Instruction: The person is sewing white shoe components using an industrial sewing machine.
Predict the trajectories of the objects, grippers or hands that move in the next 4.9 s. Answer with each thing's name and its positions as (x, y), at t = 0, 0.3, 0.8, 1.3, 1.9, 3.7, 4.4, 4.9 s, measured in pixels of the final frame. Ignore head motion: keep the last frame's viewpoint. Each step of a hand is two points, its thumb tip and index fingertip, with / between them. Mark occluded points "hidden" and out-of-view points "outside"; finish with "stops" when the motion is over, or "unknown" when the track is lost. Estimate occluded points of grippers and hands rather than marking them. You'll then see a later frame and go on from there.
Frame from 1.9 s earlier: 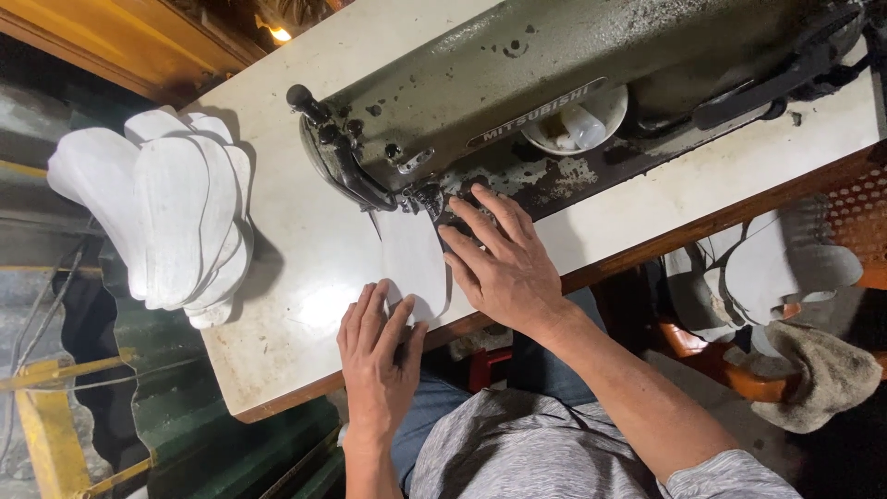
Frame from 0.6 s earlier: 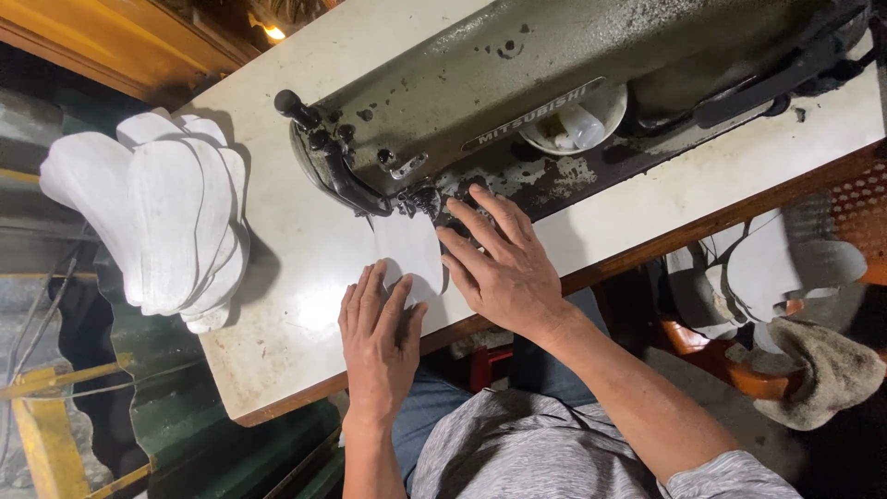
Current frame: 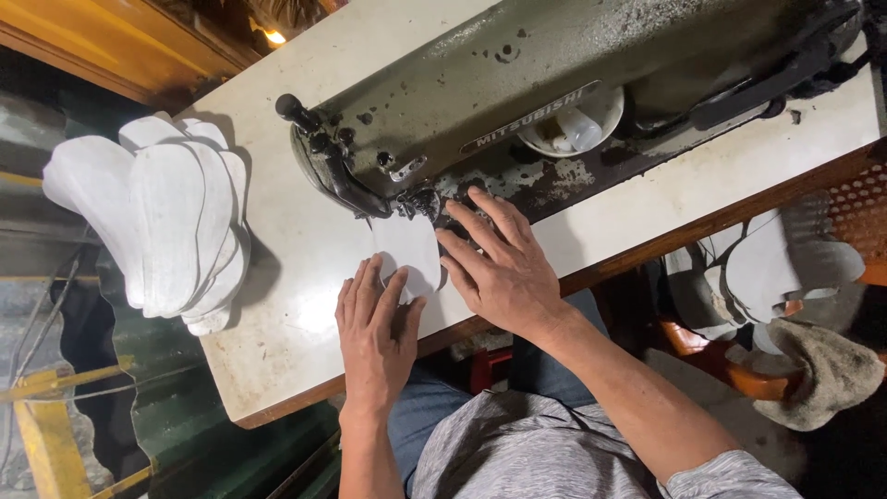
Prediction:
white fabric insole: (406, 244) (404, 243) (403, 239) (400, 244) (427, 241) (321, 261) (321, 261) (306, 175)
white fabric insole: (761, 265) (761, 265) (761, 265) (761, 265) (761, 265) (589, 314) (457, 341) (433, 301)
left hand: (420, 302)/(404, 270) (412, 298)/(401, 267) (416, 287)/(397, 257) (417, 284)/(395, 254) (411, 281)/(396, 253) (443, 339)/(395, 311) (416, 332)/(424, 296) (395, 252)/(386, 223)
right hand: (442, 260)/(439, 231) (443, 259)/(441, 232) (442, 257)/(437, 236) (449, 272)/(440, 249) (659, 342)/(672, 317) (671, 418)/(670, 404) (463, 360)/(448, 322) (459, 319)/(436, 301)

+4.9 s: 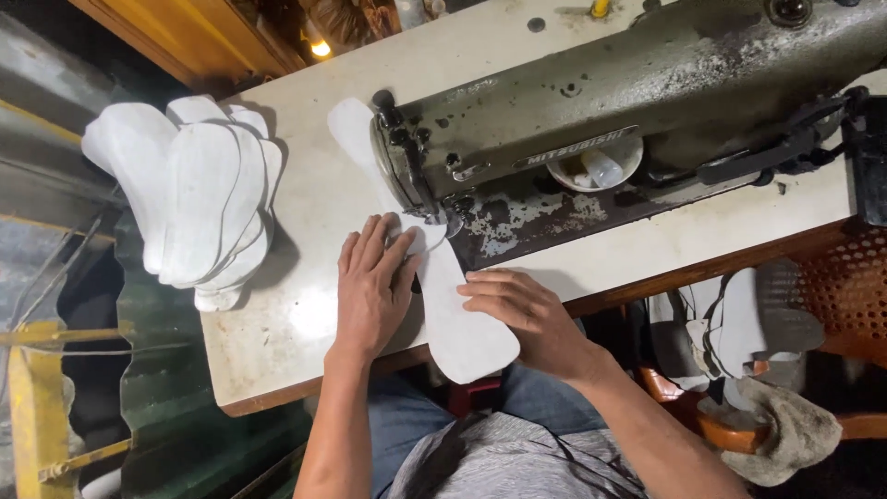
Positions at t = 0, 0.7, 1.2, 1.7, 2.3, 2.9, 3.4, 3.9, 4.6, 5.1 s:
white fabric insole: (374, 169) (381, 156) (377, 147) (356, 137) (339, 191) (214, 181) (225, 190) stops
white fabric insole: (456, 305) (449, 302) (444, 304) (442, 302) (443, 297) (437, 291) (439, 280) (442, 274) (444, 265) (444, 262)
left hand: (419, 258)/(414, 231) (406, 242)/(406, 217) (404, 236)/(403, 213) (393, 227)/(389, 204) (330, 266)/(335, 257) (218, 287)/(199, 281) (452, 368)/(430, 319) (470, 354)/(459, 319) (469, 344)/(453, 309) (469, 336)/(451, 303)
right hand: (475, 327)/(460, 305) (471, 306)/(462, 306) (465, 310)/(457, 307) (470, 307)/(452, 300) (469, 312)/(453, 297) (472, 320)/(450, 293) (463, 335)/(451, 289) (470, 333)/(461, 289) (474, 314)/(460, 296) (487, 303)/(466, 284)

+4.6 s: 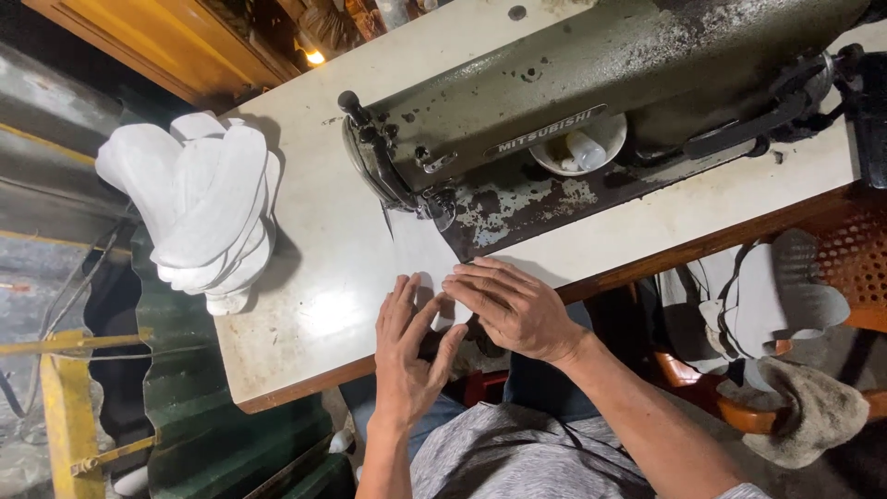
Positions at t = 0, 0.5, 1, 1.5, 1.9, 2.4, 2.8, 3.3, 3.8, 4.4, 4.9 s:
white fabric insole: (425, 254) (425, 251) (423, 247) (421, 243) (419, 240) (417, 239) (416, 237) (412, 231) stops
left hand: (460, 331)/(444, 297) (460, 323)/(442, 292) (454, 315)/(436, 283) (451, 303)/(429, 273) (444, 298)/(426, 266) (440, 289)/(422, 257) (437, 284)/(418, 251) (435, 273)/(415, 240) (430, 261)/(410, 232) (428, 250)/(404, 214) (424, 245)/(399, 212)
right hand: (464, 301)/(447, 284) (476, 290)/(452, 272) (476, 286)/(453, 270) (474, 282)/(448, 269) (471, 283)/(446, 269) (454, 288)/(448, 271) (450, 290)/(448, 273) (438, 263)/(441, 239) stops

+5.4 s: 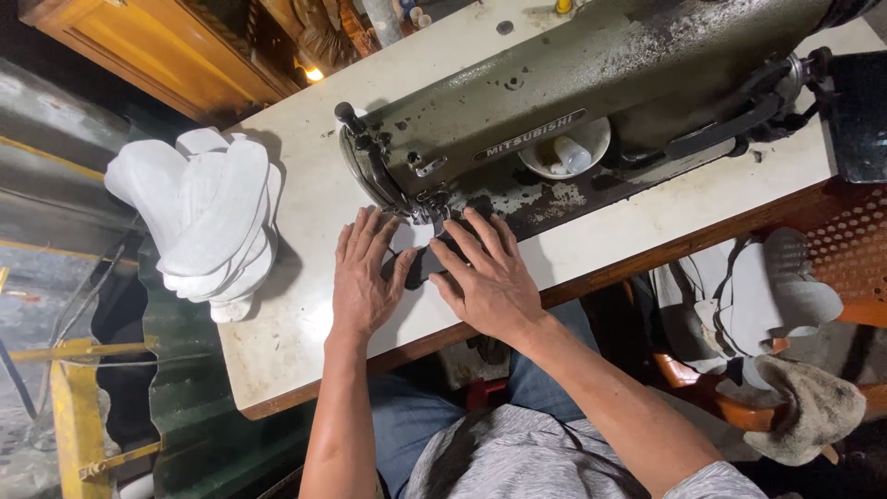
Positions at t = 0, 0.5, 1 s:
white fabric insole: (407, 231) (357, 188) (352, 208)

